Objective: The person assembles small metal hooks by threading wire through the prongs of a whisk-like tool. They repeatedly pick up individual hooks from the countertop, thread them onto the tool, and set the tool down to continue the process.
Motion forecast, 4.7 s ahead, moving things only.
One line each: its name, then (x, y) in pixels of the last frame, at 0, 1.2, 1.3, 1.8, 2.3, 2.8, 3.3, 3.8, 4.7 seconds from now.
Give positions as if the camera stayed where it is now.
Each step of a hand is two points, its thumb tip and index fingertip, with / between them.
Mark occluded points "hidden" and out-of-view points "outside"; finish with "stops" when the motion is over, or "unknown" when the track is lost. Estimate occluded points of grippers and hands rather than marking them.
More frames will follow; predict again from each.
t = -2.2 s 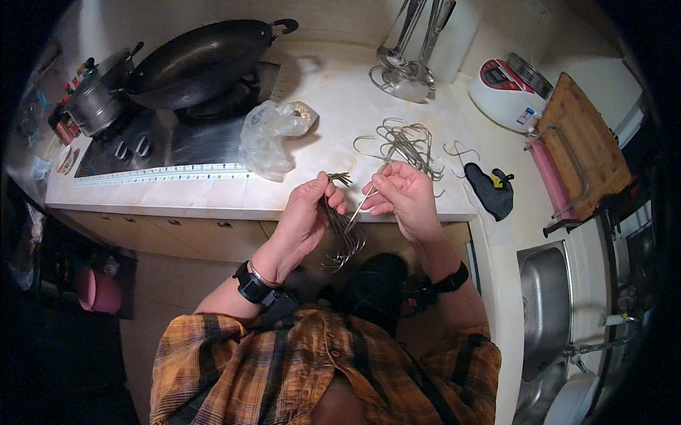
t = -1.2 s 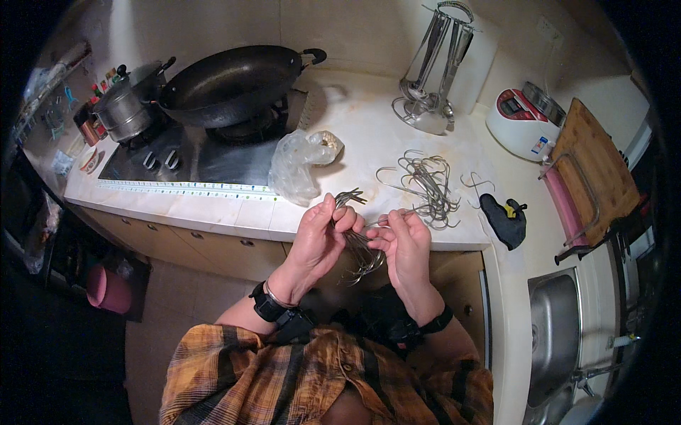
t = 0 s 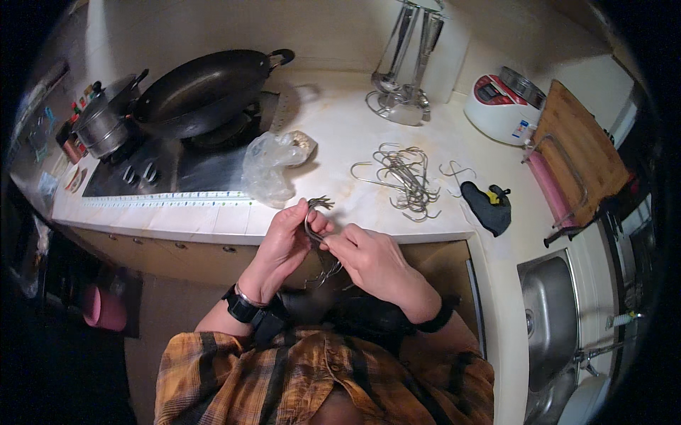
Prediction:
bundle of metal S-hooks: (320, 242) (309, 248) (311, 246) (315, 236) (316, 233) (319, 231) (323, 228) (327, 228) (334, 230)
left hand: (301, 198)/(310, 220) (285, 204)/(298, 232) (284, 201)/(296, 228) (283, 180)/(294, 203) (296, 191)/(310, 214) (306, 193)/(322, 218) (313, 180)/(326, 208) (310, 181)/(333, 203) (318, 194)/(350, 202)
right hand: (338, 253)/(329, 242) (334, 248)/(332, 244) (332, 248)/(331, 241) (335, 238)/(331, 231) (322, 251)/(333, 239) (321, 240)/(333, 242) (324, 240)/(338, 236) (323, 239)/(338, 240) (336, 237)/(332, 242)

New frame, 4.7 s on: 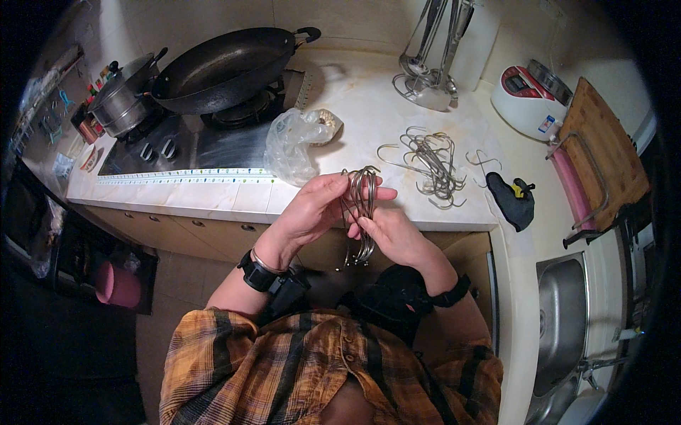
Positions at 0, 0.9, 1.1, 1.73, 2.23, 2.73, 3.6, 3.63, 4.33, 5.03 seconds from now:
bundle of metal S-hooks: (359, 212) (357, 219) (357, 214) (361, 202) (362, 203) (363, 209) (354, 214) (355, 214) (354, 212) (345, 230)
left hand: (346, 174)/(377, 184) (360, 190)/(365, 216) (353, 179)/(361, 204) (345, 157)/(364, 172) (355, 161)/(366, 183) (361, 183)/(376, 202) (358, 189)/(366, 209) (356, 187)/(365, 206) (349, 181)/(364, 197) (337, 180)/(349, 200)
right hand: (360, 220)/(355, 225) (359, 227)/(364, 211) (377, 215)/(389, 213) (357, 224)/(371, 206) (359, 217)/(369, 212) (359, 223)/(362, 222) (384, 217)/(388, 215) (383, 217)/(387, 214) (360, 222)/(368, 215) (455, 155)/(456, 159)

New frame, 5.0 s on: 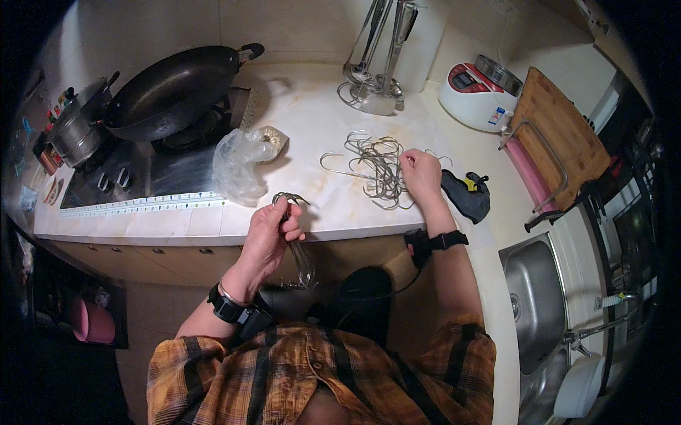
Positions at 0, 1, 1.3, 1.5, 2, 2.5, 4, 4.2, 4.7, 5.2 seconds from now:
bundle of metal S-hooks: (297, 244) (294, 249) (296, 249) (296, 249) (299, 248) (303, 238) (290, 248) (282, 250) (294, 249) (293, 233)
tangled pile of metal S-hooks: (379, 167) (382, 172) (377, 166) (377, 165) (374, 163) (349, 159) stops
metal S-hook: hidden hidden hidden hidden hidden hidden hidden hidden (379, 133) (340, 188)
left hand: (284, 196)/(298, 214) (287, 202)/(295, 221) (290, 202)/(298, 221) (291, 202)/(299, 221) (292, 200)/(302, 219) (275, 185)/(291, 210) (282, 196)/(278, 220) (280, 202)/(269, 222) (288, 201)/(285, 223) (264, 187)/(288, 201)
right hand: (402, 157)/(405, 162) (416, 117)/(419, 123) (420, 107)/(415, 111) (424, 109)/(419, 110) (422, 143)/(414, 136) (413, 152)/(393, 143) (379, 160)/(388, 161) (382, 150)/(388, 156) (409, 139)/(406, 151) (387, 187)/(383, 197)

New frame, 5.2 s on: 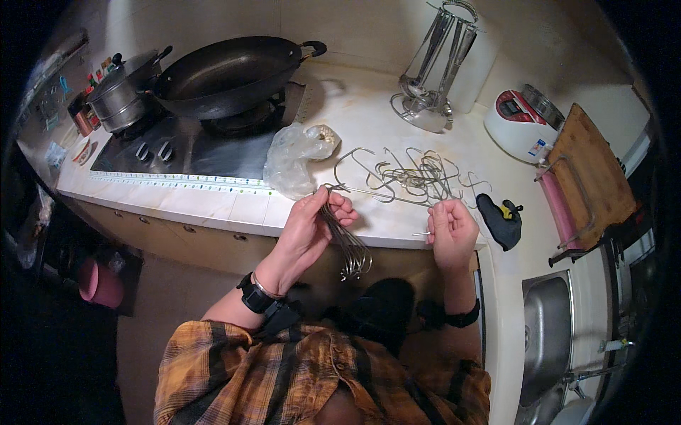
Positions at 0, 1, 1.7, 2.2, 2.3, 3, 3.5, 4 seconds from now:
bundle of metal S-hooks: (340, 234) (342, 234) (337, 252) (340, 255) stops
left hand: (319, 185)/(340, 202) (317, 184)/(326, 208) (341, 203)/(346, 229) (346, 207)/(349, 230) stops
right hand: (436, 204)/(430, 212) (388, 228)/(388, 242) (429, 182)/(429, 188) (453, 171)/(459, 179) (454, 165)/(461, 173) (456, 191)/(457, 193) (464, 177)/(464, 182) (444, 197)/(442, 201)

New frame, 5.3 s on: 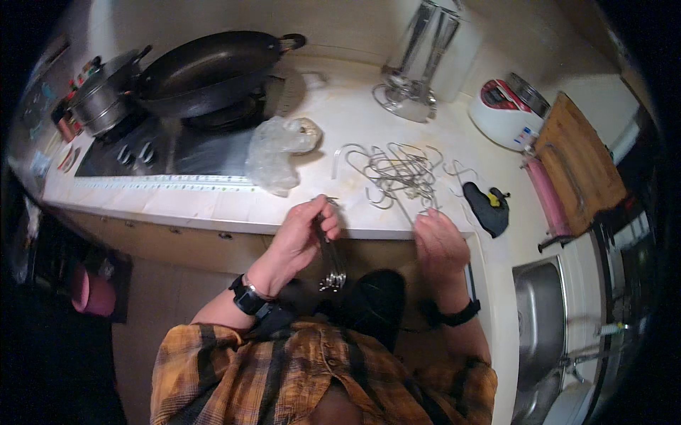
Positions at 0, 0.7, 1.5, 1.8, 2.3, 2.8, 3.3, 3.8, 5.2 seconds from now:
metal S-hook: (409, 217) (363, 233) hidden hidden hidden hidden hidden hidden hidden
flat shiny metal S-hook: hidden hidden hidden hidden hidden hidden (409, 188) (401, 168) (356, 191)
left hand: (321, 194)/(326, 215) (317, 192)/(334, 208) (324, 195)/(344, 210) (320, 197)/(334, 213) (324, 202)/(335, 216) (326, 203)/(338, 218) (327, 204)/(338, 219) (326, 200)/(337, 216) (321, 196)/(332, 211)
right hand: (418, 230)/(417, 222) (388, 243)/(380, 249) (431, 171)/(435, 175) (435, 160)/(435, 163) (443, 171)/(445, 174) (414, 173)/(420, 176) (421, 193)/(421, 191) (427, 190)/(428, 187) (382, 216)/(385, 215)

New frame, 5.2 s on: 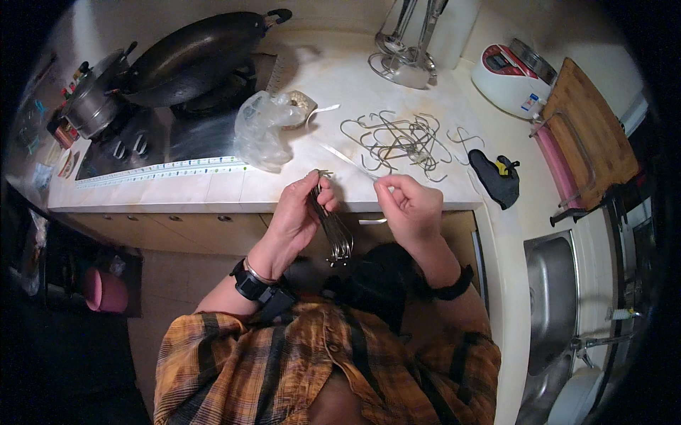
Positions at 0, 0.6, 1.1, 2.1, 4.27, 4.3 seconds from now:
flat shiny metal S-hook: (349, 161) (335, 216) hidden hidden hidden hidden
left hand: (314, 170)/(325, 184) (297, 162)/(316, 172) (311, 169)/(322, 188) (314, 175)/(319, 194) (318, 177)/(325, 198) (319, 177)/(325, 198)
right hand: (379, 186)/(383, 185) (368, 217)/(370, 218) (406, 158)/(406, 157) (421, 161)/(423, 160) (425, 164)/(429, 168) (426, 162)/(431, 167)

